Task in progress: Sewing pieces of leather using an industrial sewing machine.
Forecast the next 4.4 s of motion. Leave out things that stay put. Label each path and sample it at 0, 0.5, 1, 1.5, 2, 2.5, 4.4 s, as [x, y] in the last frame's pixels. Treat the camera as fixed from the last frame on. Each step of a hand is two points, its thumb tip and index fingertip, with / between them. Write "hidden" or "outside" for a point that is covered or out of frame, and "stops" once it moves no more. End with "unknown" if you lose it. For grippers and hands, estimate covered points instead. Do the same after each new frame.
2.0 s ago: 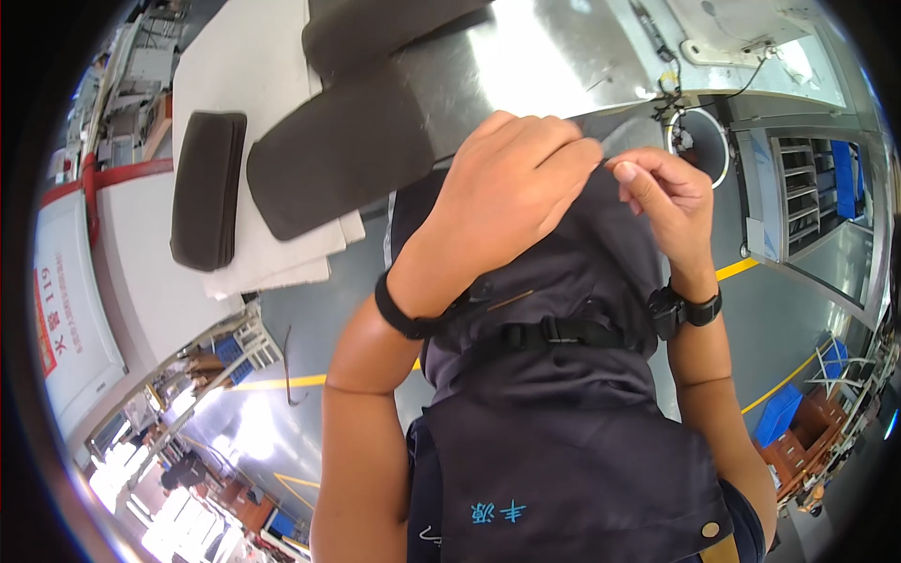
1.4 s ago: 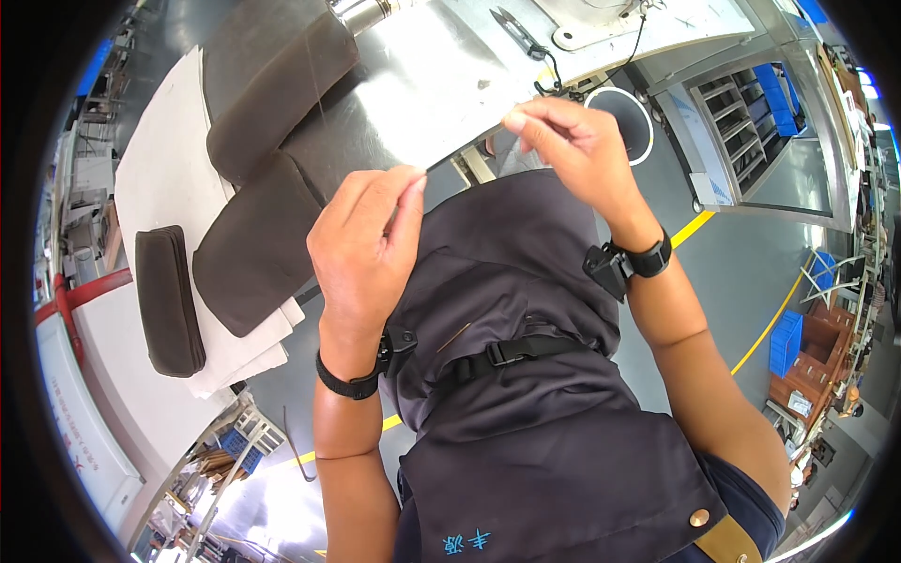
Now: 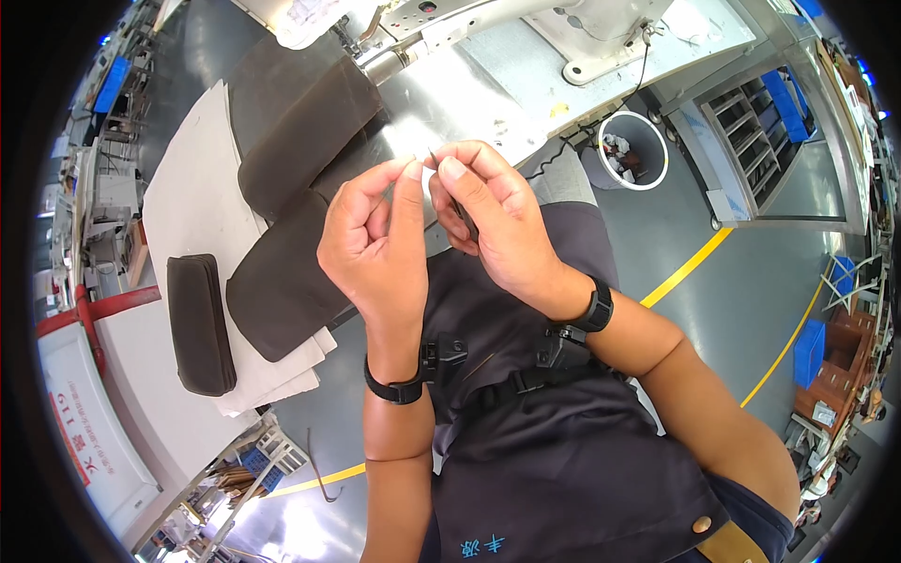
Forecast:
black thread snips: [456, 204] [456, 190] [471, 175] [449, 203] [457, 196] [469, 155] hidden
thin sewing thread: [425, 162] [433, 157] [425, 163] [428, 161] [431, 158] [428, 162] [289, 27]
left hand: [412, 170]/[401, 159] [423, 170]/[412, 159] [416, 177]/[408, 170] [416, 173]/[409, 166] [420, 175]/[413, 168] [426, 182]/[418, 167] [288, 39]/[294, 62]
right hand: [447, 165]/[431, 170] [452, 144]/[435, 150] [471, 133]/[441, 142] [439, 161]/[424, 152] [447, 151]/[435, 141] [440, 151]/[439, 178] [515, 68]/[516, 50]

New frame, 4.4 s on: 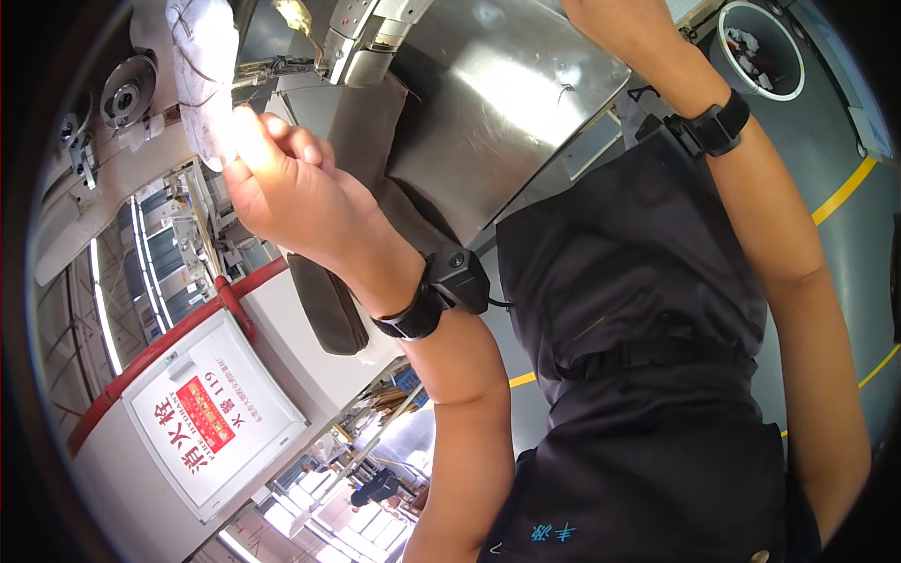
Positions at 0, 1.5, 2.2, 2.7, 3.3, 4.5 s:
thin sewing thread: [237, 104] [239, 94] [246, 89] [253, 86] [255, 82] [270, 73]
left hand: [245, 113]/[266, 125] [245, 98]/[262, 123] [253, 97]/[264, 127] [255, 93]/[270, 121] [261, 96]/[264, 92] [261, 91]/[275, 99]

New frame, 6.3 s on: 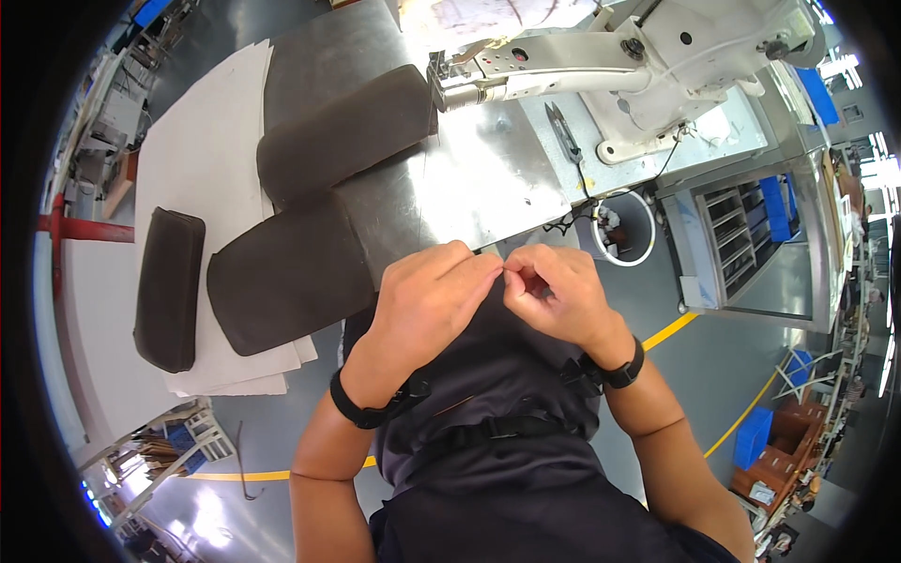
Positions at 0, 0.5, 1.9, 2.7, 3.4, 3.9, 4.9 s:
black thread snips: [565, 134] [565, 134] [565, 134] [576, 132] [523, 222] [516, 220] [570, 210]
thin sewing thread: [504, 266] [456, 191] [481, 165] [480, 162] [518, 178] [513, 182] [522, 193]
left hand: [488, 272]/[492, 262] [420, 185]/[411, 166] [460, 177]/[453, 165] [465, 168]/[463, 162] [504, 186]/[502, 183] [501, 187]/[498, 182] [503, 211]/[505, 194]
right hand: [509, 276]/[516, 268] [487, 221]/[487, 210] [495, 164]/[487, 173] [583, 127]/[573, 118] [540, 187]/[517, 183] [531, 187]/[514, 186] [537, 182]/[528, 210]

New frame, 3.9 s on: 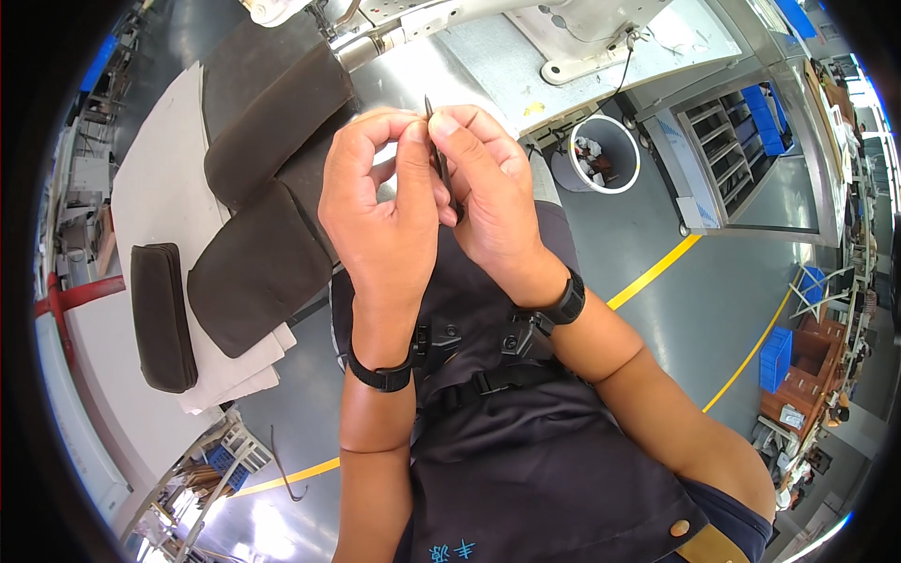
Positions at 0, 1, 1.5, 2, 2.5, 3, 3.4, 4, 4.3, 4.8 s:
black thread snips: [439, 158] [500, 135] [506, 105] [516, 62] stops
thin sewing thread: [427, 120] [443, 129] [385, 96] [334, 32] [337, 20] stops
left hand: [414, 128]/[411, 124] [427, 153]/[422, 135] [378, 106]/[370, 102] [329, 45]/[330, 44] [330, 39]/[327, 35] stops
right hand: [444, 119]/[429, 124] [456, 114]/[456, 146] [465, 86]/[458, 109] [503, 63]/[511, 39] [506, 65]/[512, 49] stops

